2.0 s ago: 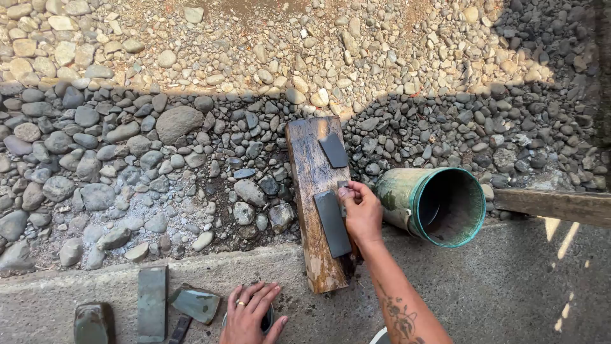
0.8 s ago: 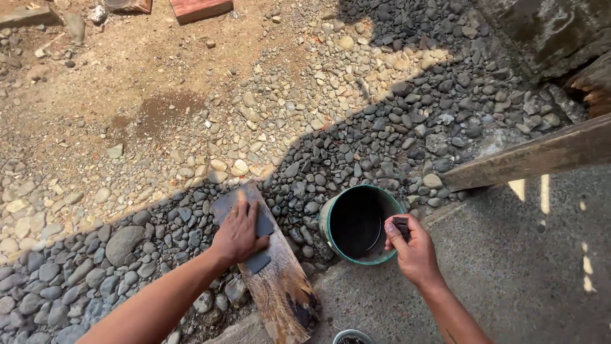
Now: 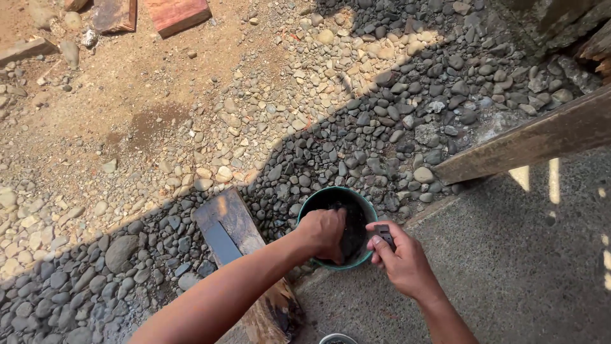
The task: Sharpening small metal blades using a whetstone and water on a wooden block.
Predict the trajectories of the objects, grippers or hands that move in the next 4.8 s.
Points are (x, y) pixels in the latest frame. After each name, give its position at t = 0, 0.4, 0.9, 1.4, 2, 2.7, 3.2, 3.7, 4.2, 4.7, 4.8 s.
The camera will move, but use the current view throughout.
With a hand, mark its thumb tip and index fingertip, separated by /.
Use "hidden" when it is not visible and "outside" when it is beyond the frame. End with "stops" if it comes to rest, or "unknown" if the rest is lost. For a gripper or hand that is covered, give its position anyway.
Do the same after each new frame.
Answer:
small slotted metal blade: (383, 235) (348, 252) (296, 278) (284, 278) (283, 270) (284, 262) (287, 296) (279, 260) (287, 294) (286, 267) (289, 273)
short dark tapered whetstone: (244, 272) (238, 311) (283, 274) stops
left hand: (338, 260)/(336, 221) outside/(221, 279) (280, 304)/(261, 253) (230, 302)/(214, 281) (238, 284)/(225, 263) (241, 282)/(228, 259) stops
right hand: (374, 240)/(368, 231) (354, 199)/(357, 198) (291, 290)/(292, 283) (287, 285)/(284, 270) (279, 276)/(285, 250) (281, 267)/(288, 246) (285, 303)/(290, 276) (277, 265)/(282, 239) (283, 298)/(291, 277) (281, 271)/(291, 251) (285, 277)/(296, 259)

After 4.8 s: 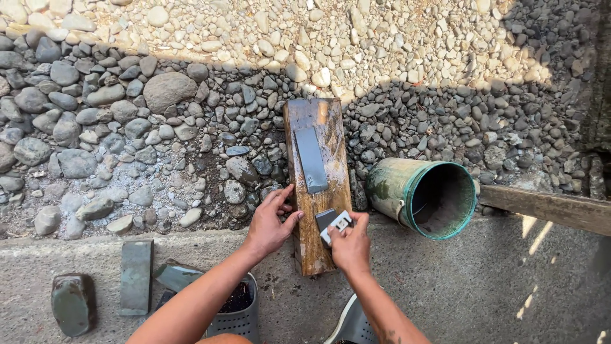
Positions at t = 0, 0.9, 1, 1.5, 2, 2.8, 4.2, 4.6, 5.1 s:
small slotted metal blade: (337, 226) (336, 220) (336, 222) (328, 235) (336, 224) (317, 225) hidden (453, 211) (441, 201)
long green-grey whetstone: (136, 277) (136, 277) (136, 277) (136, 277) (136, 277) (129, 277) hidden (455, 191) (347, 227)
left hand: (302, 215)/(292, 184) (301, 213)/(291, 185) (301, 214)/(292, 185) (300, 212)/(290, 184) (307, 215)/(298, 186) (146, 273)/(110, 265) (404, 200)/(409, 198) (442, 180)/(448, 148) (338, 219)/(333, 193)
right hand: (332, 228)/(350, 218) (329, 219)/(350, 212) (329, 222)/(349, 215) (322, 236)/(341, 224) (331, 224)/(349, 214) (305, 239)/(321, 209) (310, 259)/(310, 243) (444, 221)/(446, 204) (431, 208)/(449, 187)

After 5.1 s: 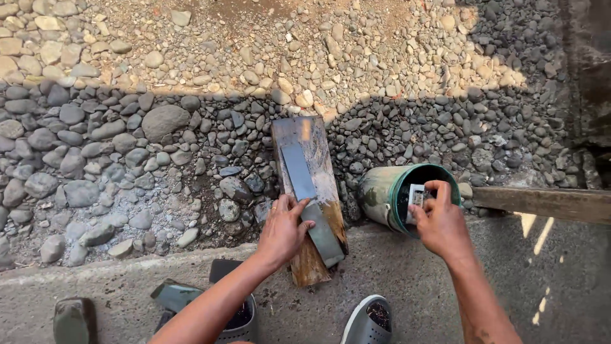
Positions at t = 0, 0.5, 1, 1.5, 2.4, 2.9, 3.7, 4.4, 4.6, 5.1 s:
small slotted metal blade: (416, 203) (330, 258) (326, 232) (329, 234) (335, 256) (332, 230) (331, 229) (328, 228) (327, 256) (322, 224)
long green-grey whetstone: (322, 234) (312, 230) (308, 231) (310, 233) (310, 238) stops
long blue-grey whetstone: (298, 172) (298, 172) (298, 172) (298, 172) (297, 163) (301, 159) stops
left hand: (313, 226)/(308, 200) (307, 232)/(301, 205) (302, 231)/(304, 211) (301, 228)/(300, 214) (302, 200)/(301, 167) (253, 274)/(253, 240) (322, 294)/(292, 224) (324, 287)/(292, 212) stops
right hand: (406, 210)/(423, 188) (325, 258)/(340, 239) (323, 235)/(336, 220) (325, 239)/(340, 224) (329, 251)/(341, 235) (329, 238)/(342, 222) (327, 238)/(341, 223) (323, 235)/(339, 220) (322, 253)/(336, 238) (320, 231)/(334, 217)

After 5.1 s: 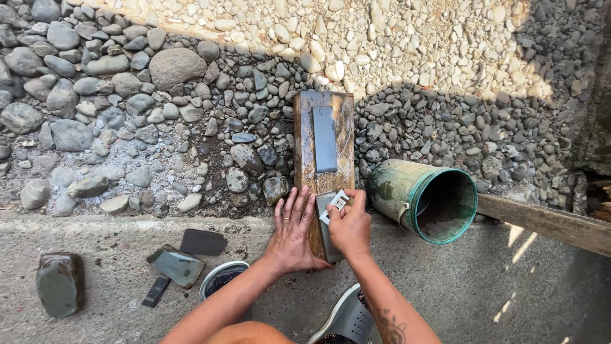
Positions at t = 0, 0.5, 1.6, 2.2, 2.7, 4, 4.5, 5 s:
small slotted metal blade: (334, 206) (338, 226) (409, 221) (391, 225) (386, 223) (395, 225) stops
long green-grey whetstone: (329, 227) (329, 227) (329, 225) (333, 223) (336, 219) (320, 249) (331, 245) (342, 240)
left hand: (330, 267)/(309, 192) (330, 264)/(309, 192) (333, 267)/(345, 189) (334, 259)/(345, 185) (330, 206)/(341, 186) (300, 234)/(316, 231) (314, 233)/(322, 228) (321, 223)/(339, 219)
right hand: (331, 213)/(348, 201) (334, 224)/(350, 212) (404, 220)/(424, 212) (387, 225)/(405, 213) (382, 222)/(400, 210) (392, 225)/(411, 212) stops

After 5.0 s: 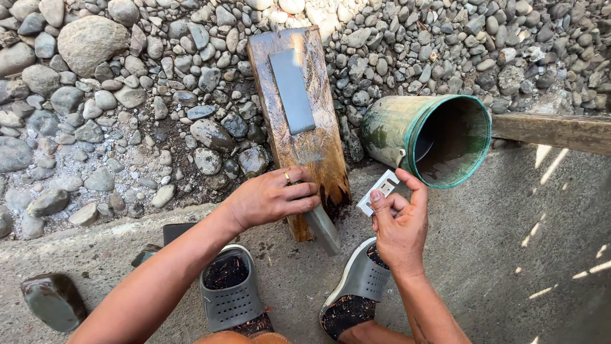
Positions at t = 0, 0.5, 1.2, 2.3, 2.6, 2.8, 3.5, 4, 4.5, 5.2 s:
small slotted metal blade: (379, 192) (345, 209) (322, 184) (322, 180) (327, 208) (311, 160) (315, 194) (311, 162) (314, 175) (310, 183)
long green-grey whetstone: (320, 223) (316, 197) (303, 180) (302, 181) (304, 183) (305, 190) (303, 182) (303, 190) (301, 184) (300, 184)
left hand: (298, 205)/(316, 198) (295, 202)/(318, 175) (287, 179)/(283, 151) (284, 178)/(282, 154) (283, 177)/(280, 154) (283, 179)/(283, 157) stops
right hand: (373, 193)/(396, 173) (341, 212)/(356, 189) (318, 185)/(333, 165) (317, 180)/(332, 161) (322, 203)/(335, 183) (309, 167)/(323, 148) (313, 194)/(321, 173) (310, 170)/(322, 148) (312, 183)/(326, 162) (308, 183)/(320, 165)

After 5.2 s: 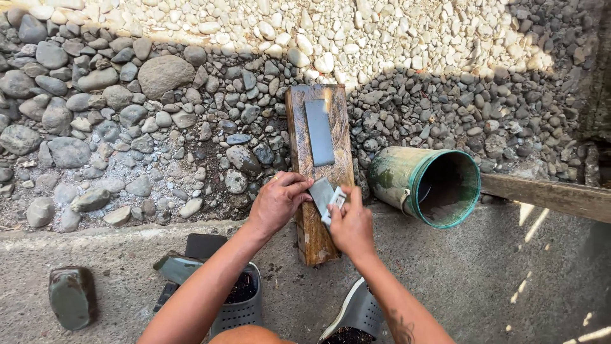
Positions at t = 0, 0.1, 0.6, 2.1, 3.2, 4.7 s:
small slotted metal blade: (333, 205) (335, 228) (336, 232) (346, 230) (324, 215) (343, 231)
left hand: (310, 199)/(312, 183) (309, 198)/(311, 182) (309, 198)/(311, 181) (310, 197)/(313, 182) (322, 222)/(320, 222) (295, 262)/(288, 269)
right hand: (332, 205)/(343, 190) (334, 226)/(343, 210) (333, 226)/(342, 209) (341, 222)/(355, 205) (438, 175)/(437, 174) (341, 227)/(353, 211)

